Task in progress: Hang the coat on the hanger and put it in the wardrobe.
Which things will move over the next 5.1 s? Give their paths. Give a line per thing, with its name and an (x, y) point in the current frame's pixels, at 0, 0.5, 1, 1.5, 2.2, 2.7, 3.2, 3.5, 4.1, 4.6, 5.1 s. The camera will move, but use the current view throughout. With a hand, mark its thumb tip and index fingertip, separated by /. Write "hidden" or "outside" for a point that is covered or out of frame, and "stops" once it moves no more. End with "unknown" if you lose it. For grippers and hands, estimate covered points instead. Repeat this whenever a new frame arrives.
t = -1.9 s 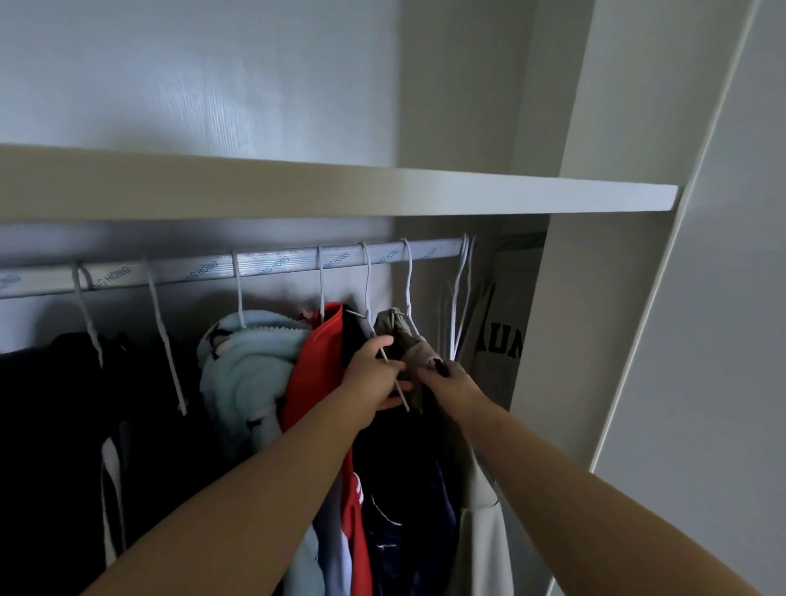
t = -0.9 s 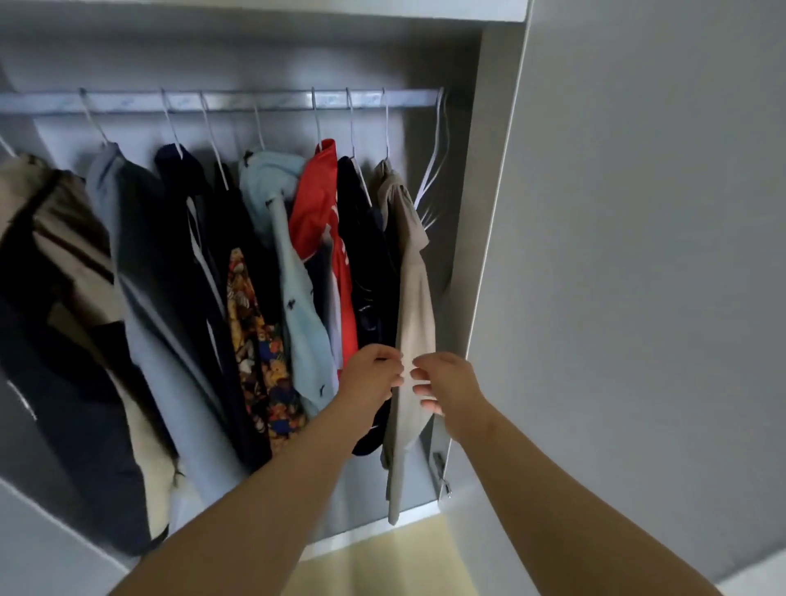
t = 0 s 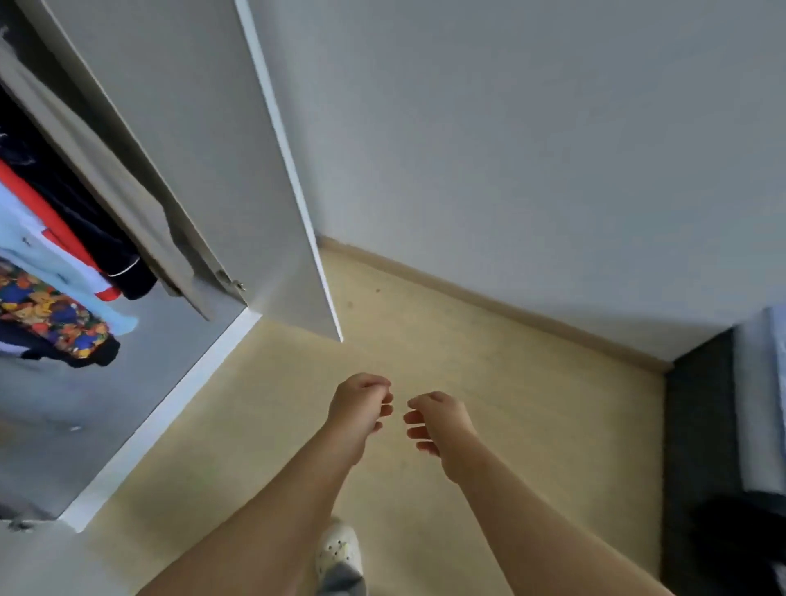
dark grey hooded coat: (743, 541) (743, 541) (743, 541) outside outside outside outside outside outside outside outside
left hand: (381, 385)/(393, 382) (761, 584)/(785, 594) outside outside outside outside outside outside outside outside unknown
right hand: (413, 405)/(407, 408) outside outside outside outside outside outside outside outside outside unknown

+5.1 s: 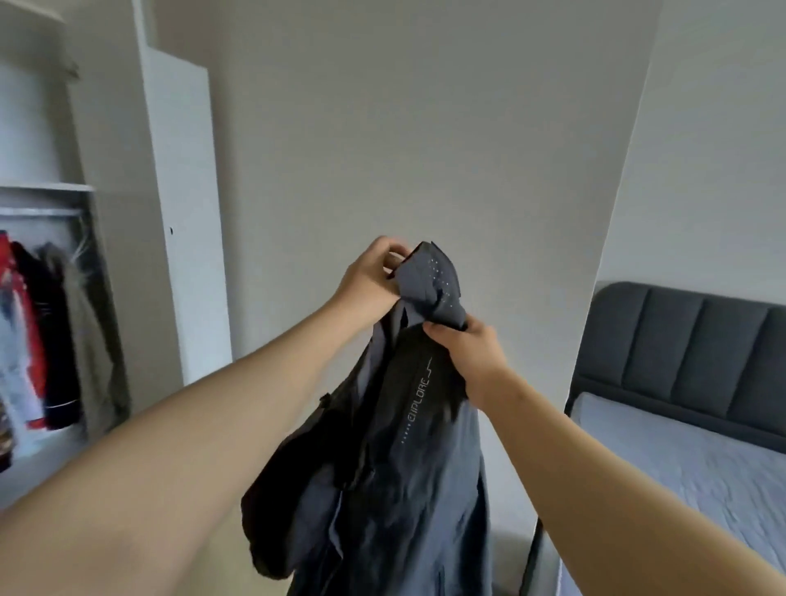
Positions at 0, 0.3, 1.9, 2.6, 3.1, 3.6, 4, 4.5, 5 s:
dark grey hooded coat: (393, 442) (375, 469) outside (13, 291) (35, 289) outside outside (2, 253) (5, 262)
left hand: (410, 269)/(408, 257) (368, 421)/(352, 368) outside outside outside outside outside outside outside
right hand: (425, 326)/(426, 317) (404, 306)/(410, 300) outside (17, 289)/(27, 272) (35, 229)/(16, 228) outside outside (6, 221)/outside (10, 215)/outside

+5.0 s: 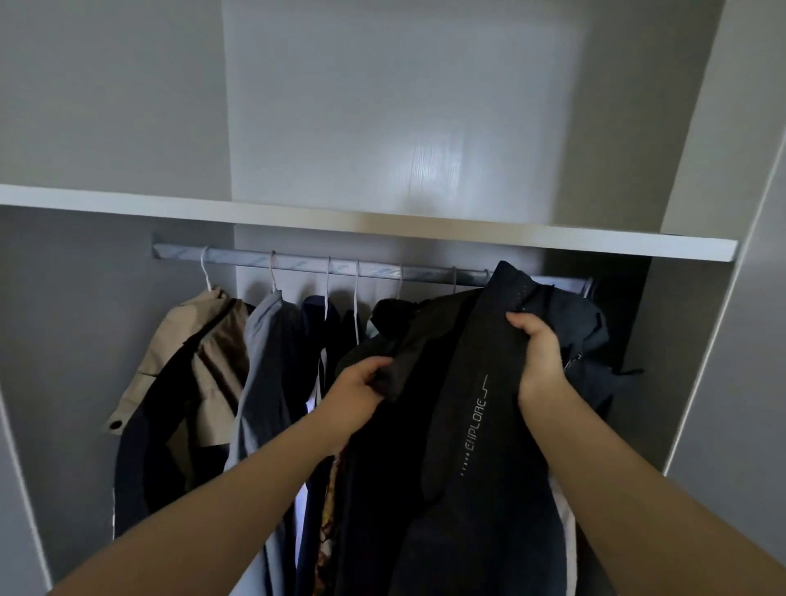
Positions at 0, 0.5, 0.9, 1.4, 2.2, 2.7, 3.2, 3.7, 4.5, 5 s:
dark grey hooded coat: (454, 442) (396, 420) (409, 412) (422, 418) (448, 421) (446, 436) (450, 437) (457, 437) (457, 428) (462, 423)
white wire hanger: (571, 350) (571, 350) (571, 350) (556, 378) (582, 387) (595, 385) (590, 380) stops
left hand: (394, 387)/(404, 364) (360, 242)/(382, 251) (415, 241)/(428, 250) (413, 288)/(433, 303) (450, 298)/(468, 314) (450, 301)/(467, 318) (455, 302)/(470, 319) (462, 306)/(479, 318) (463, 305)/(480, 316) (468, 307)/(482, 325)
right hand: (500, 314)/(484, 309) (497, 362)/(511, 356) (543, 380)/(539, 383) (532, 396)/(541, 412) (573, 428)/(573, 427) (592, 432)/(598, 392) (599, 437)/(600, 404) (610, 403)/(607, 388) (592, 416)/(583, 413) (579, 404)/(573, 399)

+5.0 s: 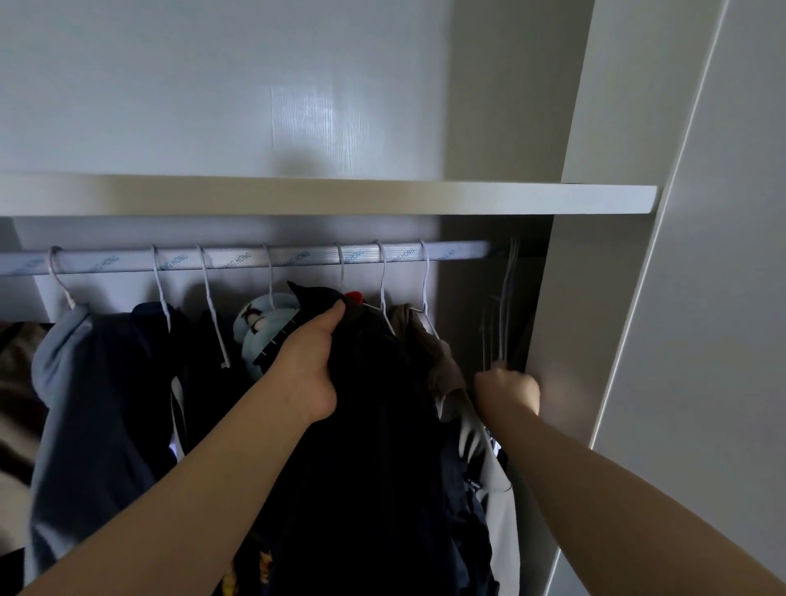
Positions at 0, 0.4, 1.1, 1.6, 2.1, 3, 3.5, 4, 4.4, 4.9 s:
dark grey hooded coat: (362, 455) (361, 465) (331, 515) outside hidden hidden hidden hidden hidden hidden
white wire hanger: (497, 344) (499, 350) (464, 362) (490, 485) hidden hidden hidden hidden hidden hidden
left hand: (352, 300)/(374, 320) (343, 304)/(367, 323) (312, 321)/(335, 346) (275, 409)/(320, 447) unknown
right hand: (491, 382)/(483, 375) (499, 368)/(505, 354) (474, 374)/(476, 385) (513, 554)/(520, 579) unknown

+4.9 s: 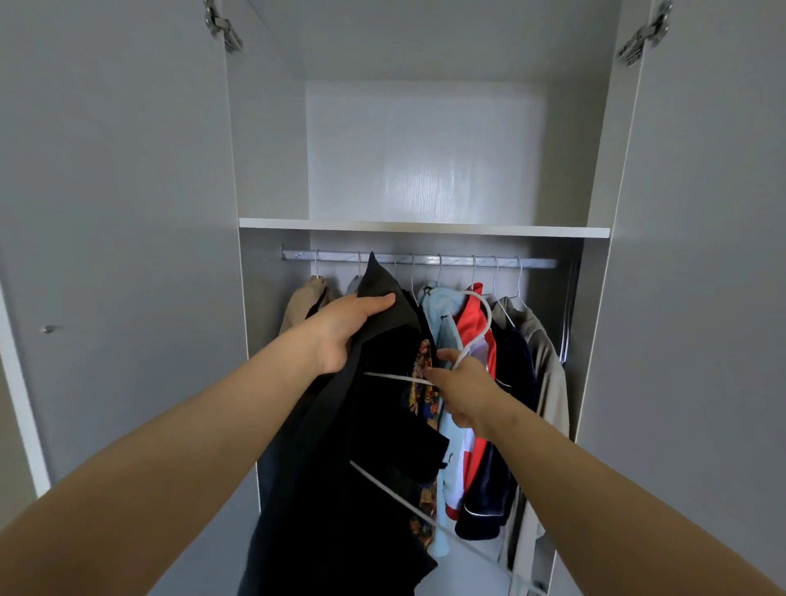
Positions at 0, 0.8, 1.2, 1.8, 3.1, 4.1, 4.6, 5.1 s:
dark grey hooded coat: (344, 455) (376, 444) (389, 452) (347, 428) (337, 454) (360, 442) (370, 479) (392, 480)
white wire hanger: (436, 424) (468, 378) (470, 371) (426, 286) (372, 386) (398, 328) (383, 358) (420, 358)
left hand: (395, 298)/(395, 300) (315, 293)/(311, 287) (404, 331)/(404, 321) (339, 252)/(344, 268) (321, 326)/(303, 328) (324, 292)/(335, 305) (341, 313)/(342, 330) (371, 349)/(360, 358)
right hand: (424, 367)/(424, 360) (464, 312)/(472, 319) (454, 309)/(455, 320) (448, 417)/(455, 403) (442, 314)/(431, 319) (412, 336)/(412, 311) (397, 361)/(395, 339) (422, 352)/(425, 364)

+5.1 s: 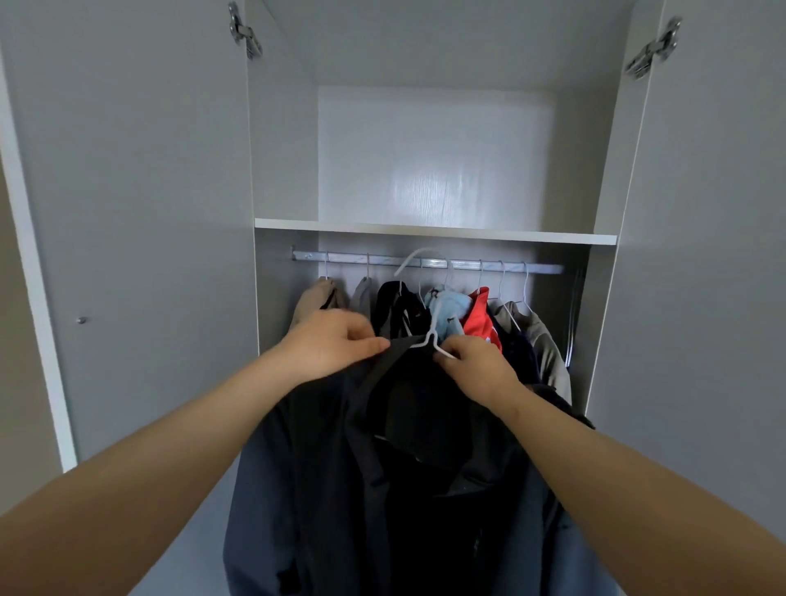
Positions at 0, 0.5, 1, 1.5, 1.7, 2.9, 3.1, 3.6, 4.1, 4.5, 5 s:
dark grey hooded coat: (405, 473) (398, 461) (405, 465) (405, 465) (434, 489) (612, 492) (593, 464) (584, 439) (591, 453) (577, 432) (531, 379)
white wire hanger: (432, 356) (394, 335) (396, 335) (400, 340) (444, 362) (594, 413) (592, 400) (595, 395) (598, 406) (573, 375) (547, 330)
beige jacket: (548, 362) (548, 362) (548, 362) (548, 362) (548, 362) (548, 362) (548, 362) (544, 321) (529, 333) (517, 345) (486, 278)
navy jacket with white piping: (518, 356) (518, 356) (518, 356) (518, 356) (518, 356) (518, 356) (518, 356) (527, 327) (515, 341) (498, 343) (479, 284)
left hand: (388, 346)/(376, 355) (378, 314)/(377, 312) (395, 323)/(377, 344) (400, 318)/(388, 331) (444, 347)/(431, 350) (531, 377)/(539, 379) (537, 360)/(549, 363) (570, 369)/(563, 361) (494, 361)/(494, 360) (475, 352)/(476, 355) (512, 308)/(509, 301)
right hand: (435, 351)/(437, 362) (457, 357)/(448, 321) (407, 289)/(414, 312) (439, 347)/(448, 329) (450, 381)/(449, 377) (596, 430)/(596, 430) (592, 417)/(591, 418) (593, 411)/(591, 410) (599, 422)/(597, 420) (571, 387)/(570, 387) (541, 335)/(544, 338)

